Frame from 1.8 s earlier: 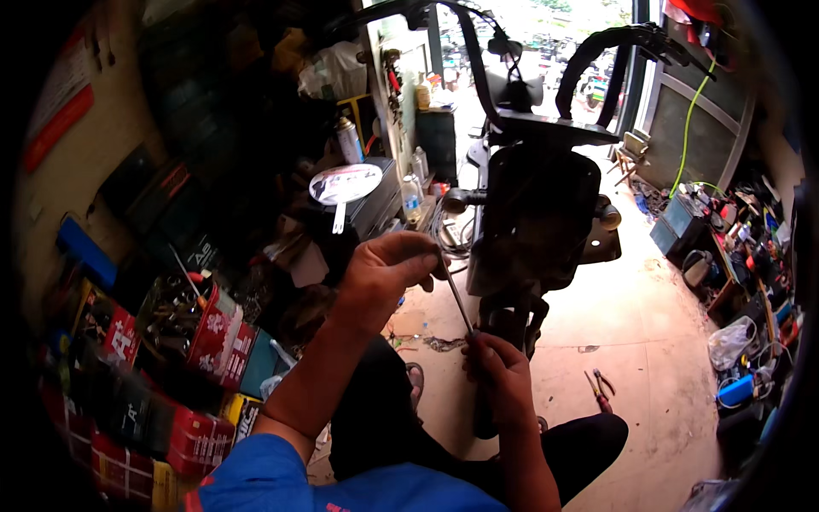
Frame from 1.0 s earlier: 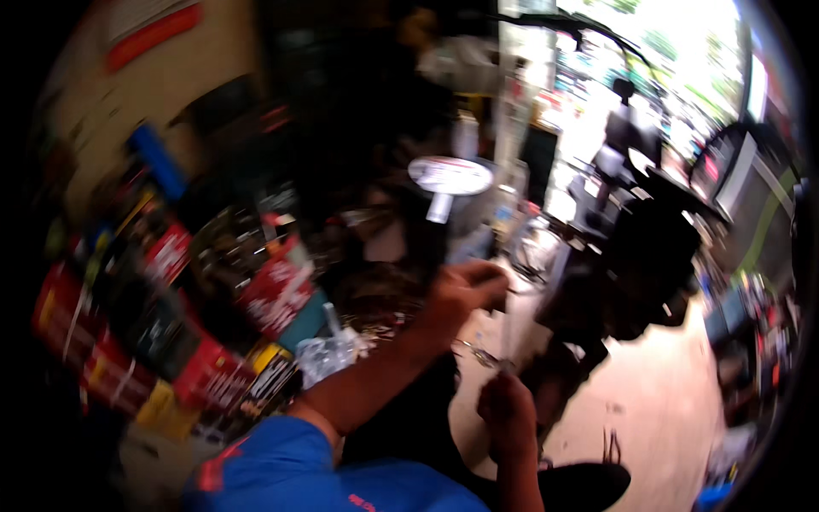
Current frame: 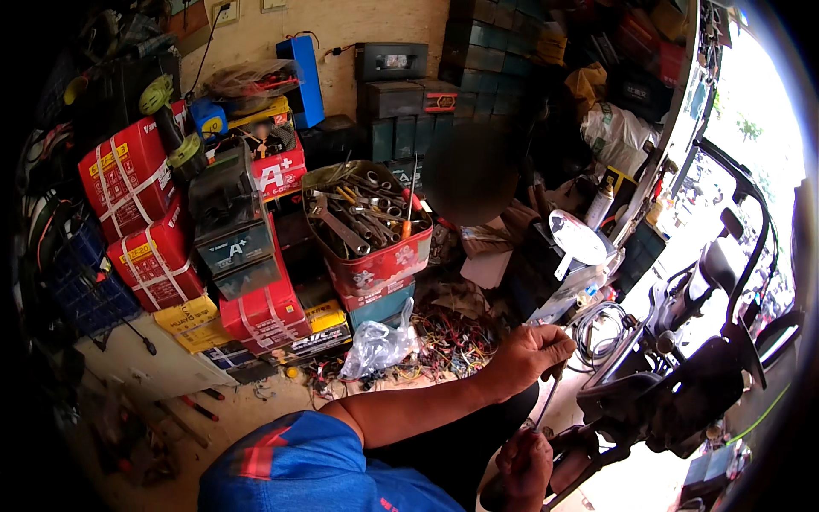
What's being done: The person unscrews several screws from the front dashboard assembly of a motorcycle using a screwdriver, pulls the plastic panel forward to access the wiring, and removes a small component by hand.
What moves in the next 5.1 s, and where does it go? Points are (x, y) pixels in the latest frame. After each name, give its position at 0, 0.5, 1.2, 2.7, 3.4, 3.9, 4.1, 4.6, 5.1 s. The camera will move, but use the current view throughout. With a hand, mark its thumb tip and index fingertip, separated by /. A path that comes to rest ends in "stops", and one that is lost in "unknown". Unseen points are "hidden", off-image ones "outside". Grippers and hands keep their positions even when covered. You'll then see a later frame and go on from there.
red-handled screwdriver: (539, 420) (544, 424) (560, 428) (650, 475) (669, 434) (645, 429) (649, 422) (651, 416) (652, 414)
left hand: (573, 344)/(569, 357) (570, 362)/(578, 372) (595, 381)/(593, 384) (697, 406)/(705, 403) (678, 422)/(696, 415) (689, 363)/(703, 337) (687, 359)/(703, 343) (688, 356)/(695, 346) (691, 357)/(703, 345)
right hand: (542, 438)/(521, 436) (545, 445)/(517, 436) (551, 457)/(530, 440) (623, 495)/(642, 485) (639, 464)/(663, 453) (622, 456)/(641, 444) (631, 446)/(648, 435) (638, 438)/(648, 427) (641, 434)/(644, 422)

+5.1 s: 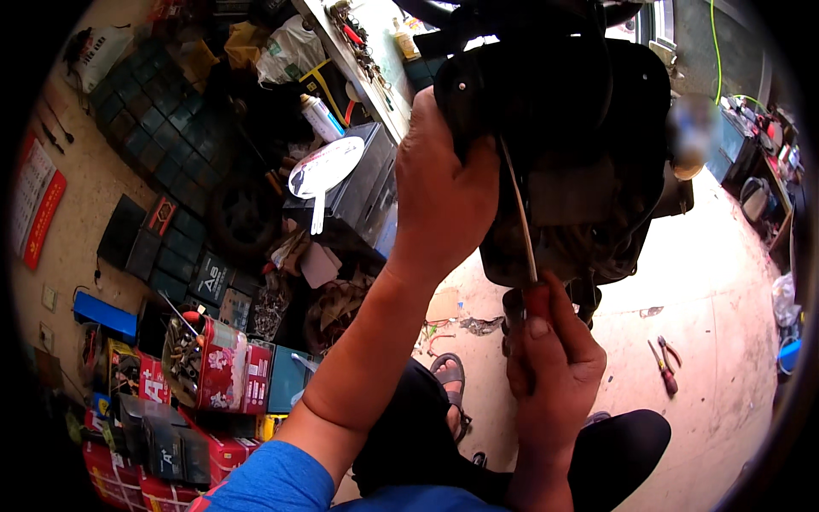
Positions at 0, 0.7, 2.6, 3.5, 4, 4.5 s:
red-handled screwdriver: (531, 262) (534, 266) (533, 265) (553, 263) (567, 265) (546, 263)
left hand: (485, 136)/(479, 99) (485, 129)/(469, 94) (491, 141)/(464, 93) (490, 152)/(468, 94) (504, 153)/(467, 90) (498, 150)/(467, 94)
right hand: (534, 317)/(539, 277) (525, 334)/(542, 288) (534, 330)/(554, 280) (551, 318)/(561, 278) (564, 322)/(576, 280) (543, 320)/(561, 275)

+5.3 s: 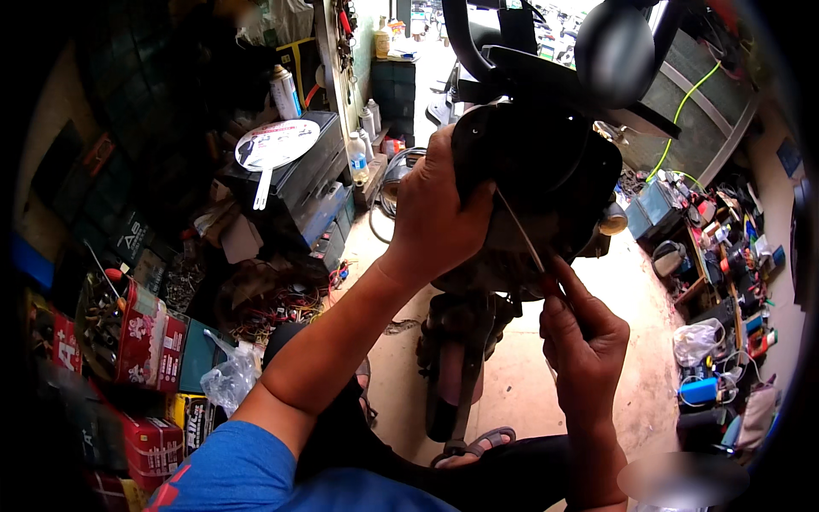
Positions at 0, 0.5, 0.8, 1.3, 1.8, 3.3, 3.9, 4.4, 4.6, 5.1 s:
red-handled screwdriver: (537, 262) (531, 267) (529, 267) (524, 266) (530, 261) (532, 268) (504, 270) (514, 264) (531, 255) (547, 250)
left hand: (487, 181)/(471, 125) (508, 172)/(473, 133) (519, 170)/(471, 134) stops
right hand: (548, 304)/(552, 269) (536, 304)/(545, 266) (533, 305)/(543, 267) (534, 298)/(536, 263) (535, 298)/(543, 258) (540, 309)/(546, 267) (500, 315)/(515, 275) (521, 313)/(529, 267) (543, 299)/(546, 256) (558, 285)/(561, 246)

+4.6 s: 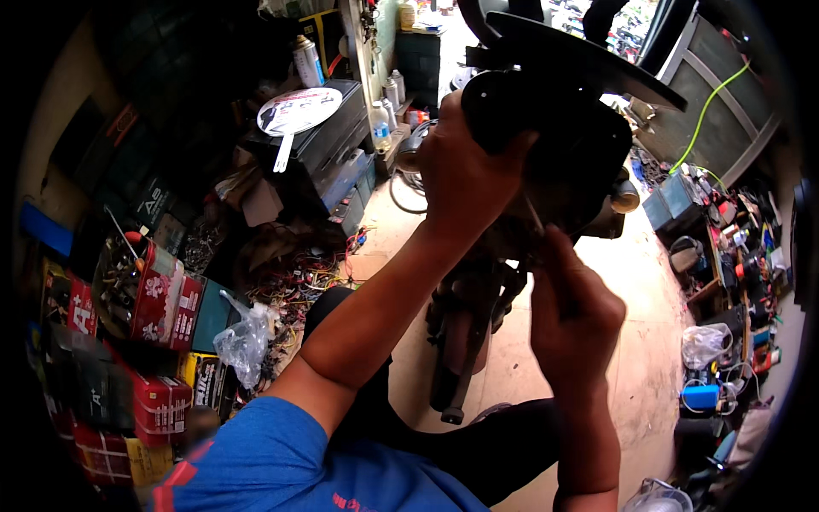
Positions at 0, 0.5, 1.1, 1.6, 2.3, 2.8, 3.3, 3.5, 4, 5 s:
red-handled screwdriver: (539, 228) (556, 225) (564, 227) (617, 271) (615, 332) (624, 361) (624, 339) (629, 326) (665, 331) (391, 59)
left hand: (531, 137)/(488, 101) (532, 137)/(482, 102) (483, 148)/(469, 101) (469, 136)/(488, 133) (496, 152)/(502, 116) (492, 136)/(489, 118) (462, 166)/(483, 147) (438, 190)/(483, 144) (465, 213)/(483, 141) (483, 205)/(478, 146)
right hand: (548, 273)/(554, 230) (565, 261)/(570, 222) (577, 272)/(585, 234) (609, 323)/(620, 286) (606, 333)/(628, 300) (615, 354)/(638, 332) (612, 338)/(638, 308) (614, 330)/(637, 301) (625, 386)/(685, 340) (297, 65)/outside

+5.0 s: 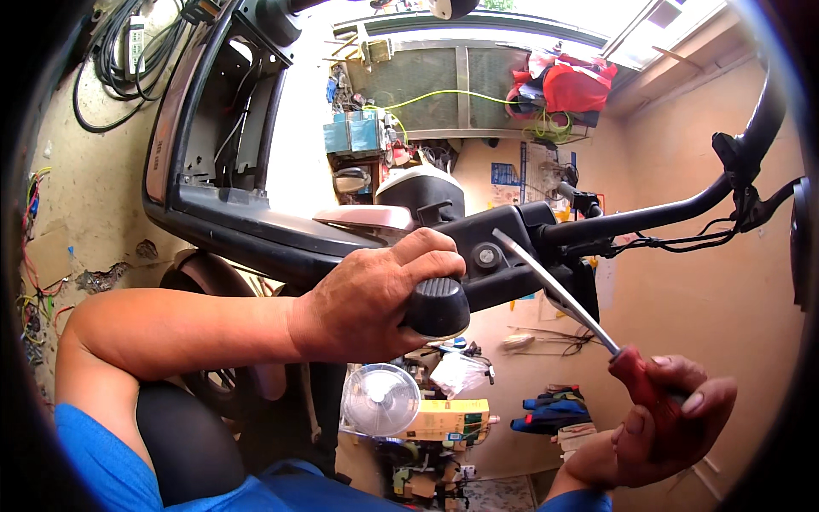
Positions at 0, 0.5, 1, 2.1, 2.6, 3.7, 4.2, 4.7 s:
red-handled screwdriver: (601, 337) (585, 287) (562, 335) (588, 322) (419, 320) (399, 336) (390, 332) (385, 330)
left hand: (434, 325)/(462, 275) (430, 325)/(463, 272) (427, 318)/(463, 263) (421, 321)/(457, 267) (441, 299)/(524, 243) (460, 269)/(505, 244) (471, 264)/(502, 228) (449, 265)/(485, 240)
right hand: (640, 397)/(693, 366) (642, 306)/(686, 226) (538, 370)/(571, 365) (617, 427)/(617, 401) (421, 363)/(426, 329) (385, 372)/(403, 337) (378, 372)/(388, 332) (372, 369)/(385, 329)

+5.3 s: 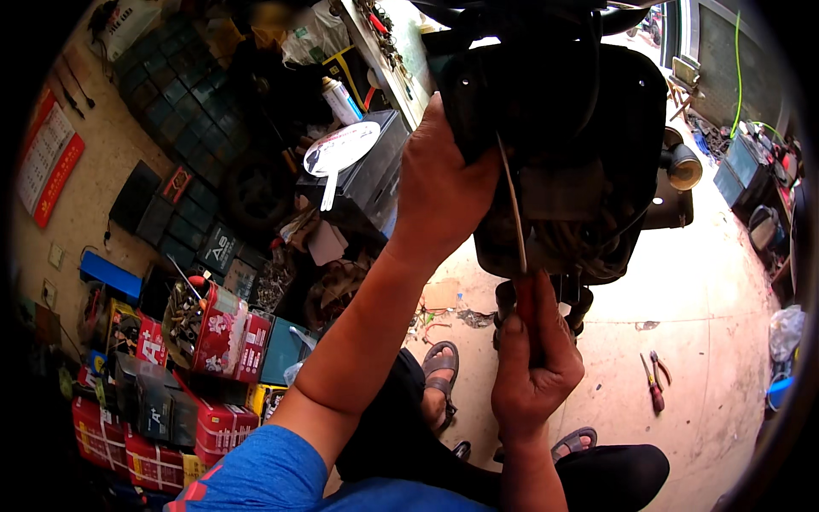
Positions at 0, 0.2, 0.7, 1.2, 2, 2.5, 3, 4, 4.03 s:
red-handled screwdriver: (522, 260) (528, 257) (522, 267) (542, 268) (573, 244) (590, 241) (587, 236) (544, 257) (542, 256)
left hand: (501, 140)/(484, 100) (502, 137)/(481, 98) (486, 156)/(465, 96) (494, 151)/(464, 102) (498, 146)/(469, 103) (507, 138)/(468, 95) (555, 126)/(482, 90) (548, 122)/(479, 94) (548, 122)/(479, 94)
right hand: (519, 322)/(544, 270) (521, 318)/(544, 269) (522, 319)/(538, 282) (541, 320)/(563, 284) (588, 305)/(595, 252) (604, 287)/(611, 240) (599, 287)/(612, 242) (541, 309)/(561, 265) (541, 310)/(561, 266)

